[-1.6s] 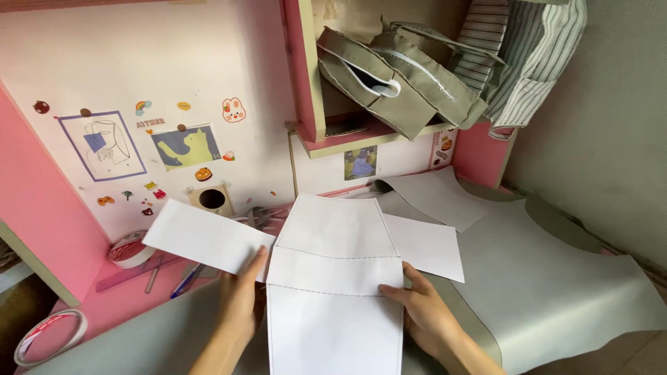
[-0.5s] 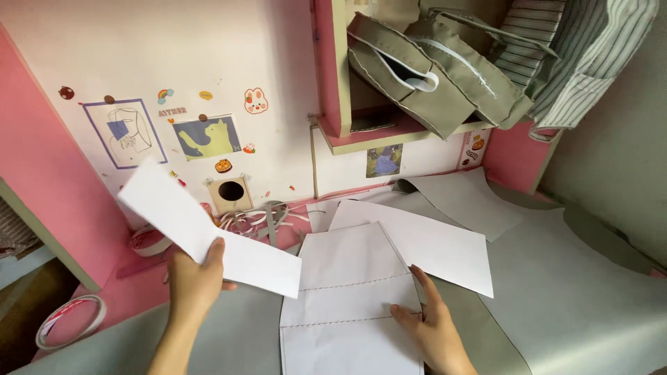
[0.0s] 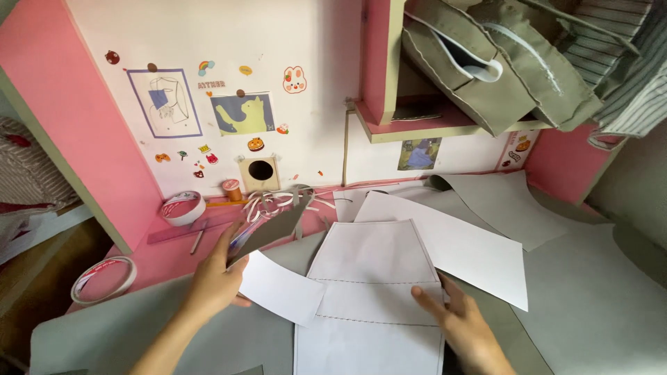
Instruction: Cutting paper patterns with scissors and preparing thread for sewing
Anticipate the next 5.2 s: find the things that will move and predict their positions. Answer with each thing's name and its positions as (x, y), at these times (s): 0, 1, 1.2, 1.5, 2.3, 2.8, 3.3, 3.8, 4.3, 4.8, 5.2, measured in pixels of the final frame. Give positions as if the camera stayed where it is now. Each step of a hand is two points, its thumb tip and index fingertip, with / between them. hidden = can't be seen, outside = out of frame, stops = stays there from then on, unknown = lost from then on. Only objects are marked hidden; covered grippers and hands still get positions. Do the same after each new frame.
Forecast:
long white strip with olive backing: (256, 258) (227, 262) (230, 262) (229, 264) (228, 266) (229, 266) (230, 265) (230, 264) (244, 271) (235, 259) (236, 262)
white paper pattern with dashed lines: (373, 302) (373, 313) (374, 314) (375, 313) (373, 317) (372, 318) (372, 318) (373, 317) stops
left hand: (246, 260)/(243, 220) (252, 289)/(241, 251) (252, 291)/(241, 251) (249, 295)/(243, 254) (251, 289)/(242, 257) (251, 288)/(241, 250) (252, 288)/(242, 246) (253, 286)/(244, 246) (255, 286)/(248, 246) stops
right hand: (416, 286)/(432, 267) (408, 276)/(415, 267) (409, 275)/(415, 265) (414, 279)/(422, 272) (421, 301)/(427, 293) (422, 302)/(427, 298) (421, 302)/(424, 298) (417, 283)/(416, 259) (310, 346)/(299, 294) (306, 352)/(296, 308) (307, 352)/(295, 307)

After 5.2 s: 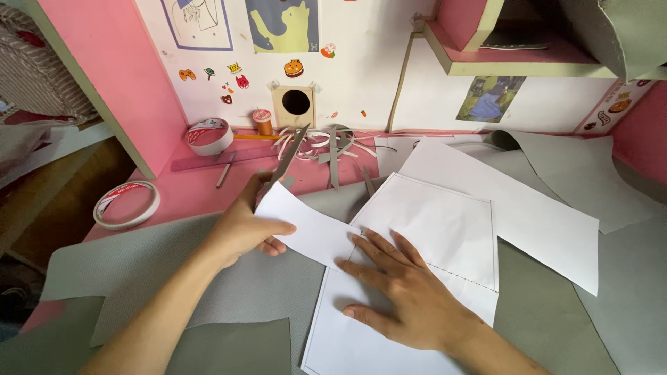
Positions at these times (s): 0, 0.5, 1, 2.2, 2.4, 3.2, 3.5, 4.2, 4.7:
long white strip with olive backing: (271, 202) (271, 202) (271, 194) (308, 193) (319, 198) (416, 281) (363, 222) (259, 184) (260, 196)
left hand: (293, 229)/(284, 181) (292, 220)/(280, 183) (320, 243)/(313, 238) (352, 242)/(370, 201) (349, 247)/(366, 220) (338, 266)/(375, 223) (316, 226)/(327, 222) (273, 182)/(228, 159) (273, 231)/(248, 194)
right hand: (348, 312)/(336, 262) (348, 314)/(337, 273) (351, 320)/(339, 276) (354, 317)/(343, 285) (355, 315)/(345, 287) (357, 304)/(347, 275) (357, 305)/(343, 277) (396, 253)/(387, 233) (480, 229)/(488, 201)

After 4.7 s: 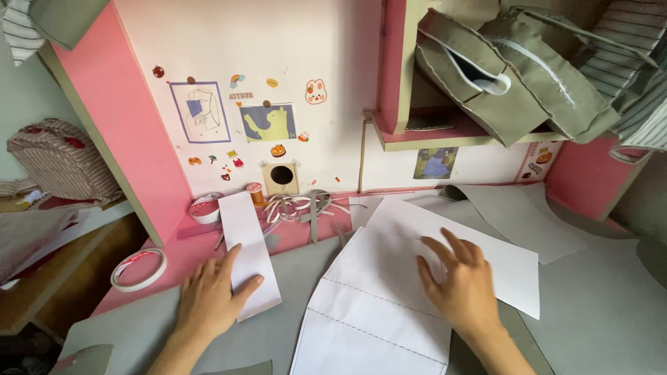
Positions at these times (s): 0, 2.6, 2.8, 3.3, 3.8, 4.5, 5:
long white strip with olive backing: (248, 250) (242, 182) (270, 200) (262, 258) (262, 258) (237, 272) (249, 259)
white paper pattern with dashed lines: (375, 318) (375, 318) (375, 318) (375, 318) (375, 318) (386, 259) (389, 271)
left hand: (258, 279)/(239, 249) (216, 179)/(246, 205) (270, 207)/(273, 193) (490, 358)/(543, 329) unknown

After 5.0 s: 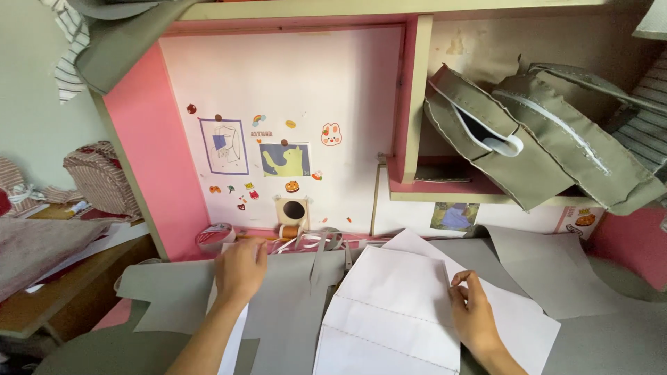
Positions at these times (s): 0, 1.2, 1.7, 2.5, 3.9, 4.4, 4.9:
white paper pattern with dashed lines: (392, 329) (381, 343) stops
orange thread spool: (289, 231) (335, 277) (346, 309) (369, 316) (365, 326) stops
left hand: (263, 245)/(266, 242) (335, 275)/(345, 266) (338, 287)/(354, 288) (353, 311)/(361, 303) (362, 327)/(363, 322) (361, 328)/(362, 312) (358, 314)/(362, 321)
right hand: (457, 294)/(455, 290) (417, 288)/(413, 279) (358, 311)/(352, 283) (364, 323)/(378, 278) (370, 337)/(364, 303) (367, 338)/(363, 306) (367, 342)/(362, 310)

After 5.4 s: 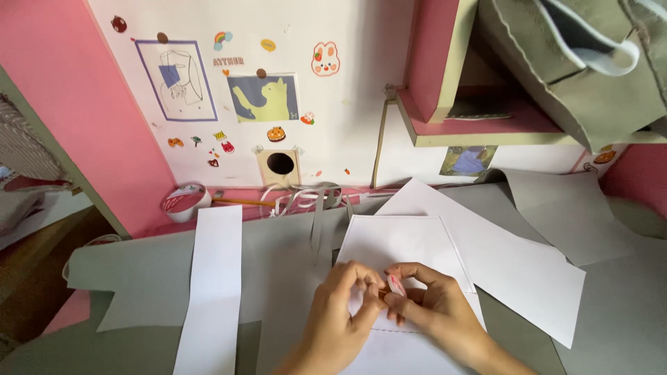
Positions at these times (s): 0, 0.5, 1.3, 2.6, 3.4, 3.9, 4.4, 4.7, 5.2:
orange thread spool: (390, 288) (345, 273) (338, 253) outside outside outside outside outside outside
left hand: (372, 293)/(375, 292) (299, 233)/(303, 240) (320, 276)/(331, 255) (359, 350)/(364, 348) (303, 313)/(310, 316) outside outside outside outside
right hand: (387, 302)/(385, 281) (340, 277)/(343, 261) (329, 261)/(341, 256) outside/(452, 367) outside outside outside outside outside

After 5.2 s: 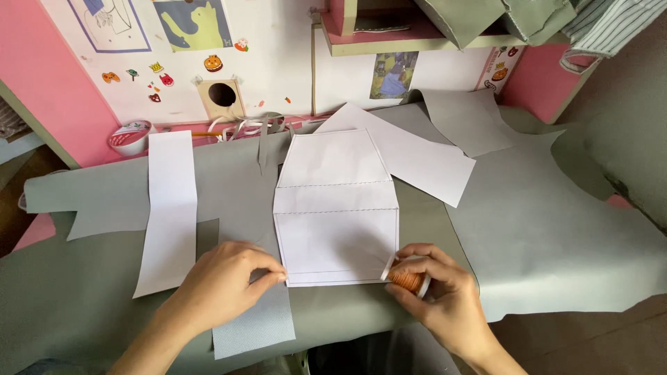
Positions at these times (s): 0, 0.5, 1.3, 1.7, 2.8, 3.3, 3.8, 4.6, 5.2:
orange thread spool: (405, 277) (437, 295) (449, 289) (454, 248) hidden hidden (597, 249) (359, 270) (317, 321)
left hand: (281, 275)/(282, 281) (288, 227)/(289, 229) (338, 165)/(339, 175) (258, 240)/(260, 238) (226, 237)/(229, 244) (264, 217)/(268, 215) (264, 211)/(279, 212) (263, 210)/(280, 210) (250, 226)/(288, 208)
right hand: (392, 286)/(392, 278) (436, 318)/(420, 268) (444, 285)/(439, 261) (445, 235)/(432, 227) (599, 262)/(599, 249) unknown

